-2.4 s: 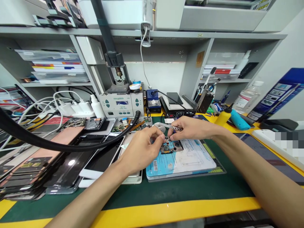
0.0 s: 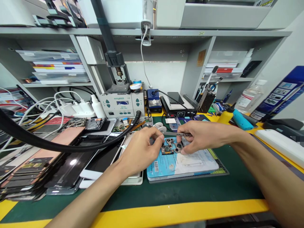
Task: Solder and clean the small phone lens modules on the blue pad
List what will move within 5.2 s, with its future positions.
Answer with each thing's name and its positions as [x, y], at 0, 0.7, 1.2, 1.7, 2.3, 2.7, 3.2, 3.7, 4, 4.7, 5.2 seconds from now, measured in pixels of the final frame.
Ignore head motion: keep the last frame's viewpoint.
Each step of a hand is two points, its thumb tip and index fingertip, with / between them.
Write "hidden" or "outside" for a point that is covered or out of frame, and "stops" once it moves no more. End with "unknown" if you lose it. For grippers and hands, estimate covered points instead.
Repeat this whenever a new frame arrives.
metal tweezers: [181, 134] [181, 128] [177, 129] [176, 130] [176, 130] [176, 130] [174, 130] [183, 133] [182, 134] [183, 134] [184, 127]
right hand: [185, 154]/[182, 145] [178, 141]/[179, 142] [175, 139]/[179, 144] [175, 140]/[179, 145] [176, 142]/[177, 145] [174, 142]/[177, 144] [174, 143]/[178, 145] [187, 157]/[184, 143] [186, 155]/[183, 145] [188, 154]/[184, 145] [182, 142]/[183, 138]

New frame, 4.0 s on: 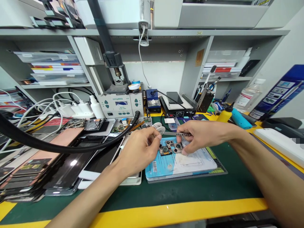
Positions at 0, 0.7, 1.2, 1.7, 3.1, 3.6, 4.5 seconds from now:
metal tweezers: [181, 134] [182, 134] [182, 127] [179, 100] [176, 113] [174, 111] [174, 113]
left hand: [161, 137]/[160, 144] [161, 136]/[160, 144] [161, 135]/[160, 142] [163, 129]/[161, 136] [165, 118]/[165, 126] [168, 118]/[168, 126] [167, 119]/[168, 127]
right hand: [184, 155]/[182, 145] [186, 154]/[182, 145] [180, 142]/[181, 138] [174, 110]/[176, 120] [171, 124]/[173, 132] [173, 125]/[174, 128] [172, 127]/[176, 129]

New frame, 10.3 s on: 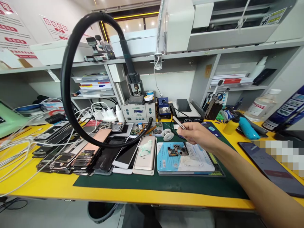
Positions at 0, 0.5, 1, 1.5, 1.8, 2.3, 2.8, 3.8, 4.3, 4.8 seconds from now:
metal tweezers: [179, 124] [179, 125] [178, 126] [175, 129] [174, 130] [174, 134] [189, 121] [200, 104] [162, 89] [176, 91]
right hand: [176, 130]/[183, 135] [175, 131]/[183, 135] [174, 134]/[183, 136] [172, 136]/[181, 141] [171, 137]/[181, 141] [171, 138]/[180, 143] [184, 117]/[184, 129] [195, 99]/[194, 110] [158, 90]/[160, 88] [151, 93]/[154, 90]

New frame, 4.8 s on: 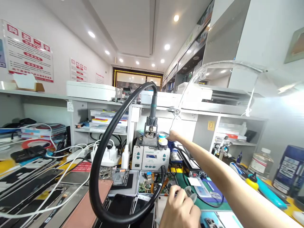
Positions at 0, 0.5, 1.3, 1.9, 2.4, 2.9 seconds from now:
metal tweezers: [190, 139] [219, 147] [222, 173] [225, 199] [236, 179] [232, 181]
left hand: [193, 205]/[195, 215] [193, 213]/[199, 218] [196, 212]/[202, 219] [197, 210]/[203, 217] [194, 214]/[198, 224] [193, 214]/[199, 224]
right hand: [164, 135]/[165, 133] [209, 136]/[207, 144] unknown

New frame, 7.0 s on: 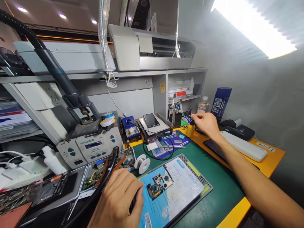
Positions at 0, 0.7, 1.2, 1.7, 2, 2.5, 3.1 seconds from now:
white toothbrush: [173, 102] [173, 102] [173, 102] [173, 102] [174, 102] [181, 96] [172, 123]
left hand: [138, 187]/[142, 194] [139, 188]/[144, 194] [137, 188]/[142, 196] [135, 188]/[141, 196] [134, 190]/[141, 199] [132, 185]/[137, 189] [114, 165]/[119, 156]
right hand: [193, 115]/[192, 118] [189, 123]/[192, 126] [190, 123]/[195, 123] [183, 106]/[184, 107] [170, 101]/[171, 99] [180, 100]/[180, 99] [173, 127]/[172, 124]

